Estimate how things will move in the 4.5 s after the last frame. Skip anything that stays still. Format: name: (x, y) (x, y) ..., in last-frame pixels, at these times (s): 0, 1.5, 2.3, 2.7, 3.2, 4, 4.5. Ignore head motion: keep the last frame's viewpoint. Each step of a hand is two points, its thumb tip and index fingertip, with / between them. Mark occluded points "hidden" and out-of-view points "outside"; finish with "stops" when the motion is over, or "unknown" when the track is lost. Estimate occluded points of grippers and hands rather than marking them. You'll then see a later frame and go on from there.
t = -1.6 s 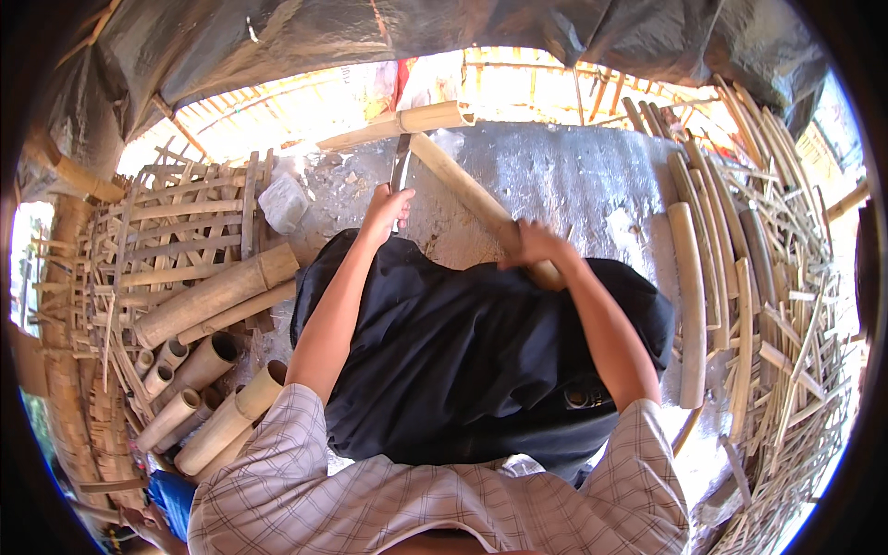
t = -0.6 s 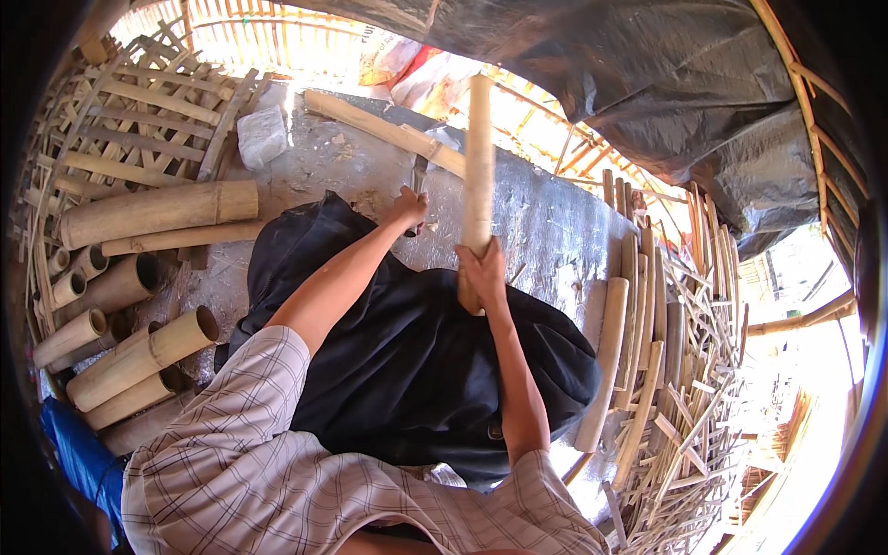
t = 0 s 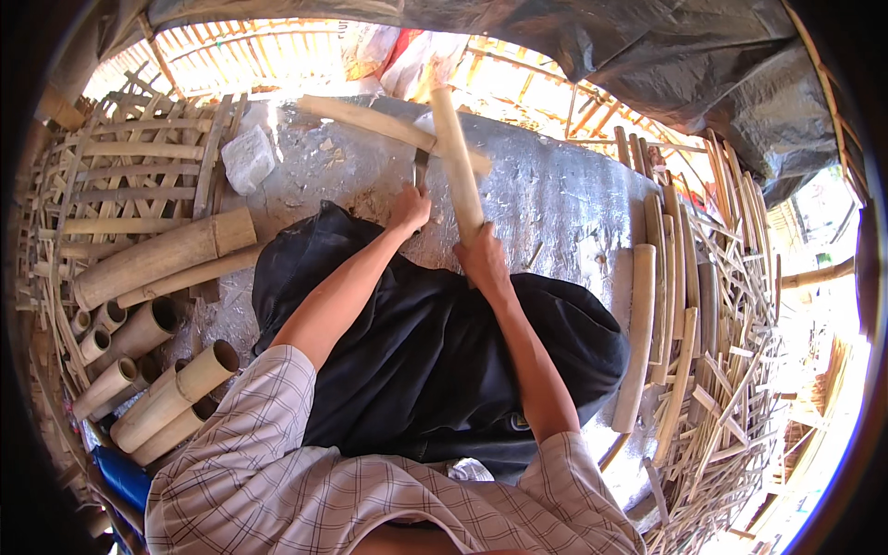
metal-bladed knife: (420, 166) (418, 169) (418, 170) (415, 169) (393, 166) (416, 166) (397, 181)
round bamboo tube mallet: (459, 173) (546, 125) (503, 155) (462, 170) (473, 164) (527, 159) (558, 195)
wide split bamboo piece: (394, 129) (397, 133) (398, 134) (394, 129) (380, 126) (474, 117) (460, 100)
left hand: (428, 184)/(416, 194) (422, 185)/(413, 208) (413, 181)/(406, 201) (415, 198)/(411, 209) (403, 191)/(400, 194) (370, 193)/(386, 173) (360, 213)/(374, 183)
right hand: (466, 240)/(491, 231) (493, 188)/(521, 184) (480, 213)/(499, 205) (463, 226)/(487, 214) (470, 213)/(473, 217) (508, 268)/(521, 238) (522, 299)/(559, 263)

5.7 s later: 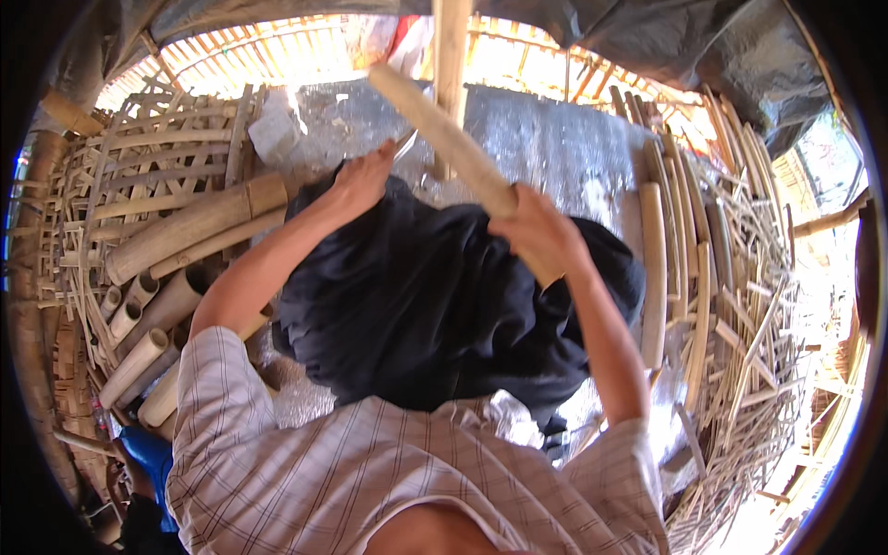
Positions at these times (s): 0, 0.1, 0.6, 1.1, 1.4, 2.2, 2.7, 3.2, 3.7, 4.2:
metal-bladed knife: (404, 144) (413, 144) (428, 119) (414, 131) (411, 106) (438, 144) (427, 132) (430, 127) (417, 127) (423, 126)
round bamboo tube mallet: (465, 164) (480, 137) (527, 99) (523, 142) (554, 145) (530, 184) (524, 179) (523, 171) (741, 181) (464, 126)
wide split bamboo piece: (451, 55) (475, 60) (463, 32) (432, 82) (471, 34) (545, 107) (480, 65) (485, 36) (460, 29) (464, 19)
narrow split bamboo strip: hidden hidden hidden hidden hidden (502, 93) (483, 63) (462, 33) (438, 17) outside
left hand: (372, 178)/(383, 149) (374, 179)/(387, 150) (404, 157)/(405, 130) (390, 160)/(393, 141) (380, 132)/(384, 117) (416, 171)/(416, 155) (420, 161)/(415, 148) (419, 161)/(413, 151) (409, 161)/(401, 152) (409, 162)/(402, 153)
right hand: (493, 226)/(512, 206) (512, 202)/(527, 187) (509, 191)/(521, 172) (507, 195)/(506, 195) (530, 191)/(528, 191) (532, 189)/(515, 204) (552, 207)/(505, 216) (526, 213)/(512, 213) (633, 248)/(642, 219) (517, 222)/(527, 206)

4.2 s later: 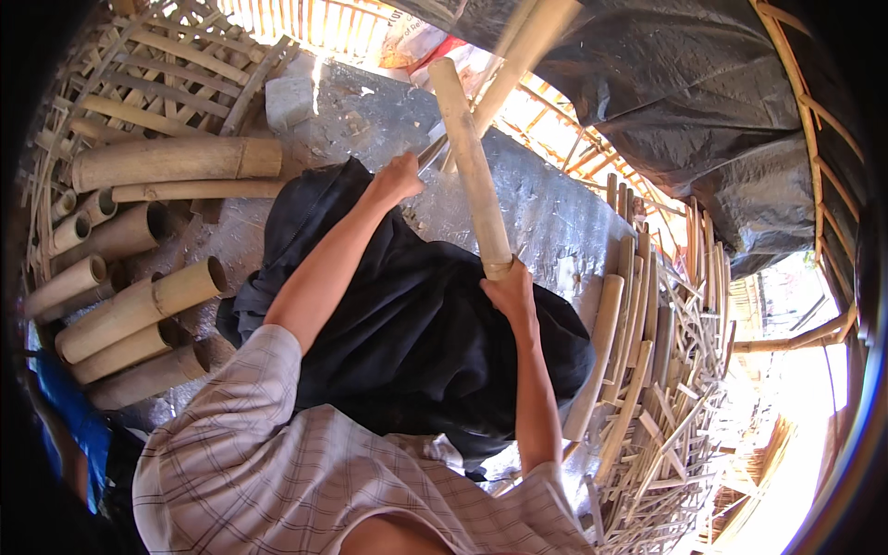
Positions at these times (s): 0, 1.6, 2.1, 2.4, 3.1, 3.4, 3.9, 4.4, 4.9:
metal-bladed knife: (431, 151) (430, 187) (428, 172) (434, 170) (429, 161) (430, 184) (430, 177) (429, 192) (418, 191)
round bamboo tube mallet: (472, 166) (473, 184) (615, 158) (495, 166) (658, 143) (469, 179) (599, 152) (479, 202) (474, 203)
wide split bamboo piece: (516, 67) (552, 161) (519, 125) (539, 108) (495, 110) (553, 133) (518, 119) (544, 186) (475, 274)
narrow split bamboo strip: (506, 39) (557, 123) (525, 100) (523, 89) (539, 85) (546, 84) (502, 103) (437, 115) (421, 130)
left hand: (405, 181)/(401, 169) (402, 204)/(401, 192) (403, 200)/(401, 183) (407, 198)/(403, 183) (398, 187)/(393, 175) (407, 201)/(405, 185) (402, 198)/(399, 183) (400, 210)/(399, 195) (390, 211)/(385, 203)
right hand: (489, 274)/(502, 261) (489, 291)/(501, 282) (572, 254)/(576, 240) (496, 258)/(515, 244) (577, 187)/(600, 164) (499, 274)/(511, 270) (564, 229)/(568, 207) (481, 288)/(495, 281) (489, 270)/(488, 272)

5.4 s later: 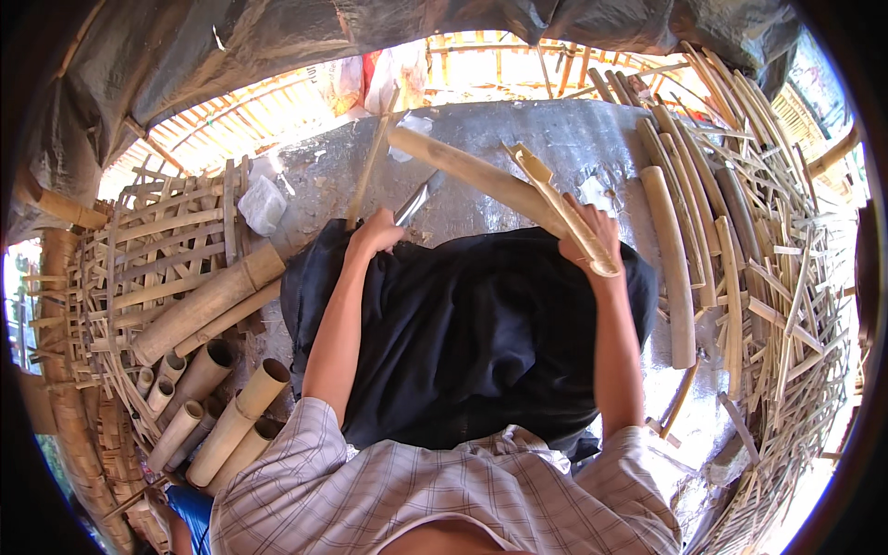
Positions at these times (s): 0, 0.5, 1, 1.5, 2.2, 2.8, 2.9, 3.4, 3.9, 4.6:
metal-bladed knife: (412, 204) (411, 215) (433, 200) (513, 227) (525, 196) (777, 371) (742, 363) (442, 103) (382, 160) (379, 179)
round bamboo tube mallet: (493, 183) (613, 285) (647, 231) (596, 246) (615, 274) (742, 467) (721, 473) (738, 402) (461, 221) (427, 217)
wide split bamboo piece: (562, 208) (563, 201) (555, 233) (557, 249) (543, 223) (793, 379) stops
left hand: (402, 235)/(395, 237) (397, 247)/(383, 245) (443, 216)/(429, 225) (516, 253)/(505, 260) (525, 233)/(512, 242) (764, 378)/(754, 368) (725, 370)/(715, 361) (445, 144)/(430, 152) (403, 168)/(402, 178) (391, 182)/(399, 203)
right hand: (573, 232)/(569, 207) (739, 362)/(731, 315) (713, 360)/(728, 312) (630, 343)/(653, 322) (630, 375)/(625, 367) (703, 489)/(700, 486) (675, 498)/(674, 496) (686, 408)/(679, 403) (472, 296)/(478, 292) (450, 288)/(452, 284)

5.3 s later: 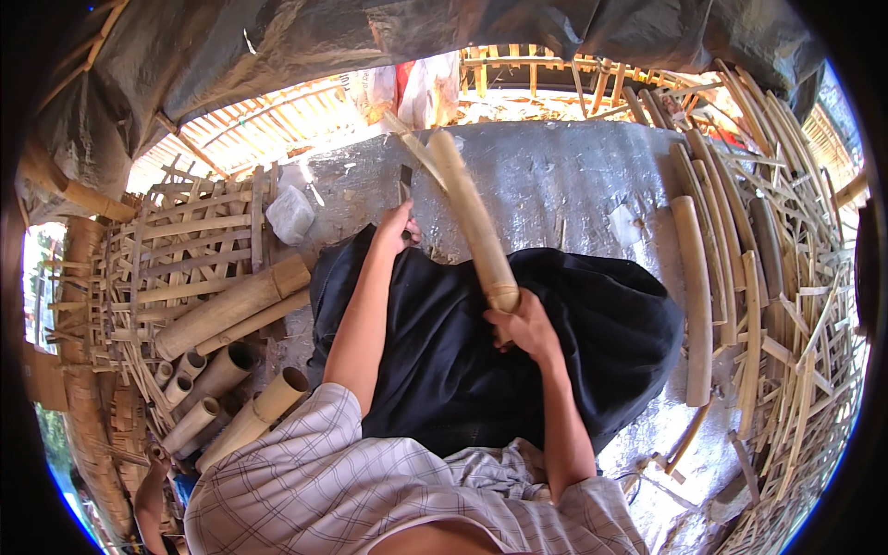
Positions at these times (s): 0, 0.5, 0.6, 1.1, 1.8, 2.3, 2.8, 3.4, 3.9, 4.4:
metal-bladed knife: (405, 191) (406, 187) (404, 185) (668, 127) (674, 303) (407, 145) (471, 191) (454, 205) (439, 236) (457, 226)
round bamboo tube mallet: (477, 233) (467, 237) (464, 236) (701, 232) (756, 475) (777, 215) (577, 162) (528, 148) (492, 194) (482, 193)
narrow split bamboo strip: (419, 153) (399, 151) (396, 146) (685, 45) hidden hidden hidden hidden hidden hidden
left hand: (410, 199)/(408, 211) (414, 196)/(416, 205) (411, 196)/(412, 205) (674, 157)/(659, 168) (642, 341)/(627, 333) (425, 205)/(427, 209) (474, 231)/(466, 230) (457, 240)/(448, 239) (442, 252)/(441, 254) (459, 249)/(460, 254)
right hand: (486, 315)/(493, 305) (493, 318)/(494, 308) (490, 320)/(490, 309) (647, 381)/(658, 357) (707, 483)/(703, 482) (675, 283)/(664, 254) (557, 231)/(547, 229) (516, 219)/(510, 215) (460, 245)/(458, 246) (466, 276)/(462, 256)

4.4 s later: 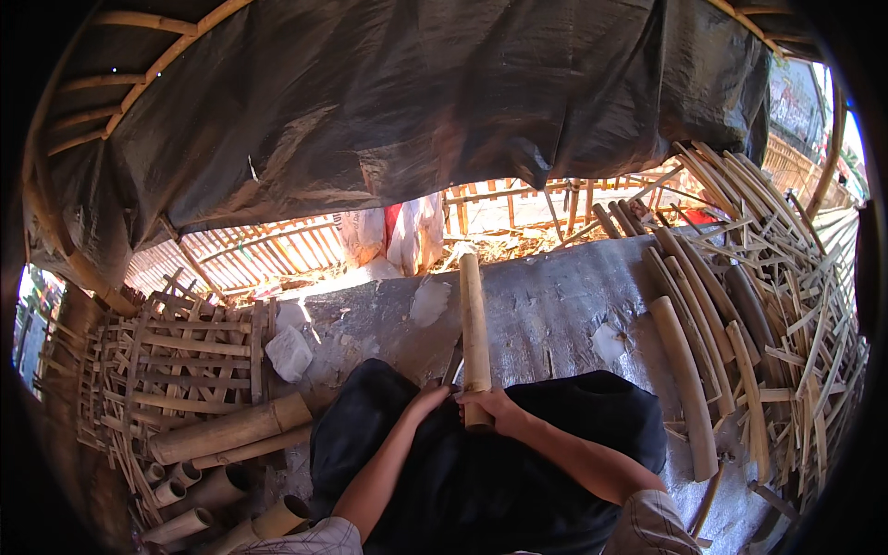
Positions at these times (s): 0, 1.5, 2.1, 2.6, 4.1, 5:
metal-bladed knife: (452, 366) (443, 345) (437, 341) (430, 351) (433, 353) (432, 360)
round bamboo tube mallet: (475, 336) (478, 335) (486, 238) (447, 333) (460, 331) (445, 341)
left hand: (456, 387)/(457, 391) (453, 374)/(447, 375) (455, 372)/(444, 372) (446, 372)/(438, 370) (455, 377)/(450, 377) (445, 381)/(442, 380)
right hand: (464, 413)/(460, 395) (474, 390)/(473, 390) (516, 358)/(528, 337) (521, 382)/(523, 359) (510, 396)/(517, 384) (500, 401)/(511, 386)

